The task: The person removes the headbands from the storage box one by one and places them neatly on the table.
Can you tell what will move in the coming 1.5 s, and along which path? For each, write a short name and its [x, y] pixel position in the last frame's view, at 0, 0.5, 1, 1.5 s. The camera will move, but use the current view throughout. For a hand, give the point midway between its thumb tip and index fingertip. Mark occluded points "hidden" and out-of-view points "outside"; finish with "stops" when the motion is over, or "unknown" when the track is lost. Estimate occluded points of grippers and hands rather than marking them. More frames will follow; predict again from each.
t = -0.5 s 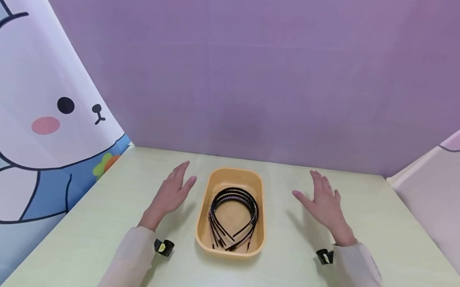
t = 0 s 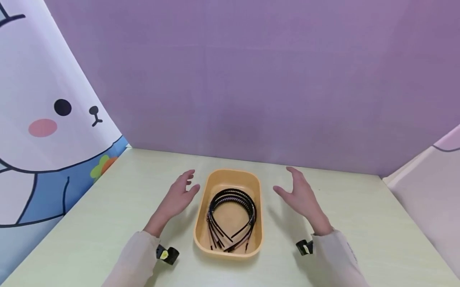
left hand: [195, 177] [201, 185] [202, 191] [203, 194]
right hand: [281, 177] [254, 179] [241, 183] [234, 186]

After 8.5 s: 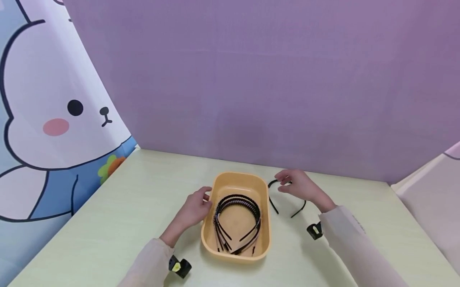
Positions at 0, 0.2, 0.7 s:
right hand: [276, 183] [270, 183] [254, 185]

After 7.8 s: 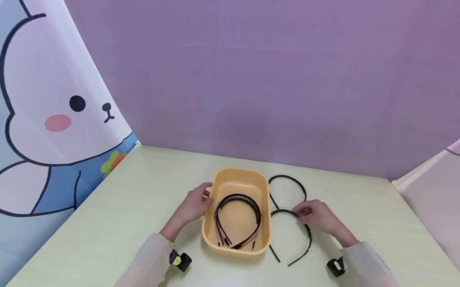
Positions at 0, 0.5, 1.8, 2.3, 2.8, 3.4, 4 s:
right hand: [294, 218] [295, 218] [294, 213] [291, 205] [280, 195] [266, 189] [252, 186]

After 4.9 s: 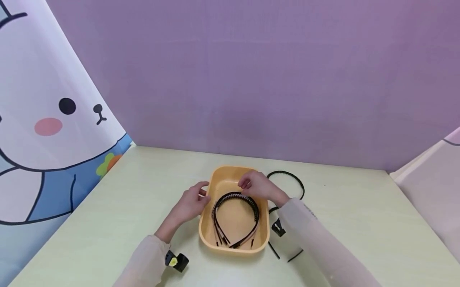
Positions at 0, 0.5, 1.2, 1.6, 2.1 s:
black toothed headband: [236, 216] [236, 216] [237, 217] [237, 215] [242, 208]

